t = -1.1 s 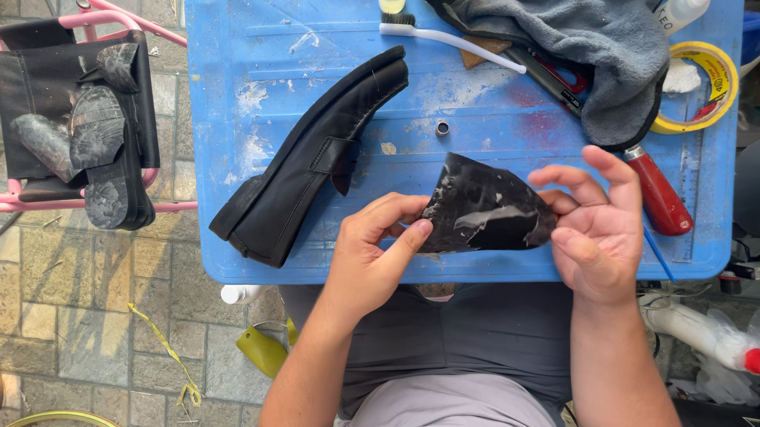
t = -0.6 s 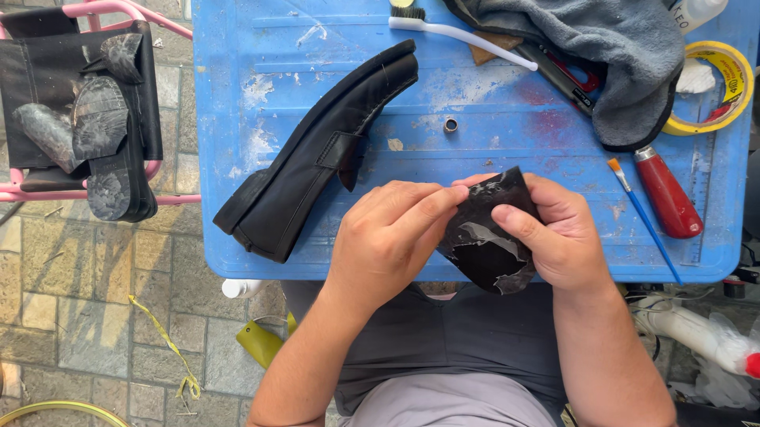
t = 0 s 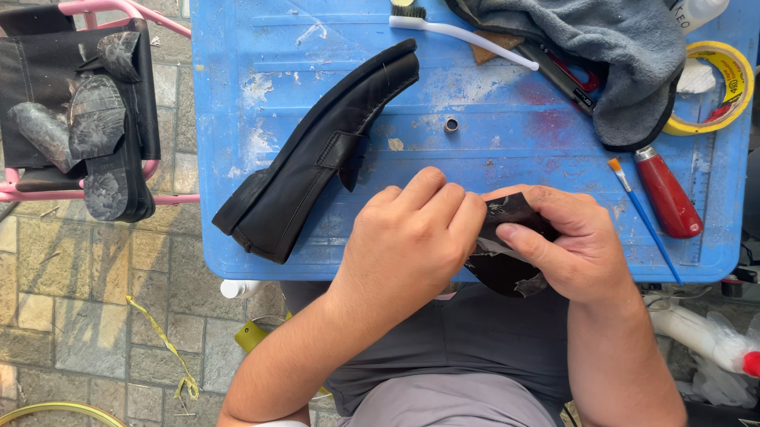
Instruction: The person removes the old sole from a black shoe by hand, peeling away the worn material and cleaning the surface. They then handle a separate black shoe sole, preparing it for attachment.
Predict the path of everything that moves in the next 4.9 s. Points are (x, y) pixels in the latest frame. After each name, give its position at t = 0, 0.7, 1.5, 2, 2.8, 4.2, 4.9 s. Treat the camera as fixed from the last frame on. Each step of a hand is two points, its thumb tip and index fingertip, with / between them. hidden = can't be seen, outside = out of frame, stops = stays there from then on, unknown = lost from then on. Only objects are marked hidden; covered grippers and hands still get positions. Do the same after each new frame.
black rubber half sole: (505, 243) (487, 249) (482, 239) (501, 252) (477, 212) (466, 235) (483, 260)
left hand: (464, 222)/(458, 216) (468, 225)/(465, 188) (460, 209)/(482, 175) (485, 226)/(476, 212) (475, 237)/(466, 230) (468, 211)/(471, 189) (463, 229)/(488, 204)
right hand: (506, 232)/(490, 208) (507, 217)/(486, 207) (511, 199)/(492, 187) (516, 227)/(490, 207) (510, 187)/(488, 197) (506, 187)/(485, 191) (499, 198)/(490, 216)

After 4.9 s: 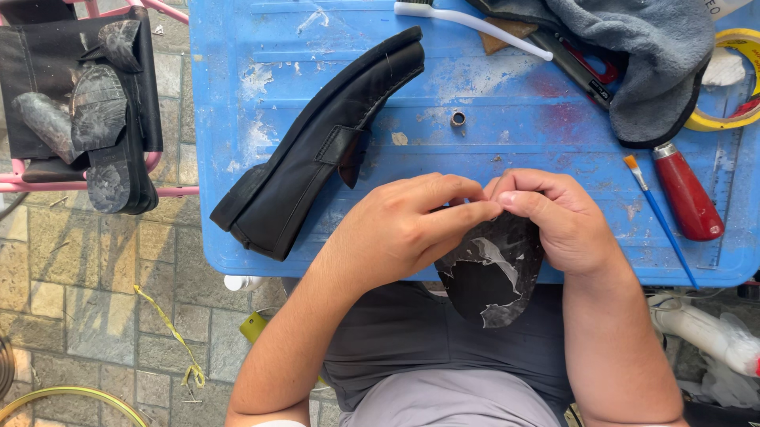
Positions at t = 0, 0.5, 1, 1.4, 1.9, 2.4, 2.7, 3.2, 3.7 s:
black rubber half sole: (489, 261) (487, 262) (478, 264) (480, 262) (474, 219) (466, 202) (448, 231) stops
black utility knife: (575, 71) (575, 71) (575, 71) (575, 71) (575, 71) (575, 71) (575, 71) (575, 71) (561, 116)
left hand: (469, 228)/(496, 204) (458, 231)/(484, 205) (465, 218)/(472, 200) (465, 228)/(475, 203) (448, 240)/(450, 224) (457, 223)/(455, 202) (447, 239)/(440, 177) (458, 243)/(429, 194) (462, 248)/(425, 192)
right hand: (509, 196)/(498, 214) (504, 205)/(496, 216) (489, 212)/(490, 216) (490, 207)/(485, 211) (517, 182)/(505, 183) (489, 234)/(470, 200) (475, 225)/(469, 174) (568, 123)/(580, 91) (567, 146)/(576, 112)

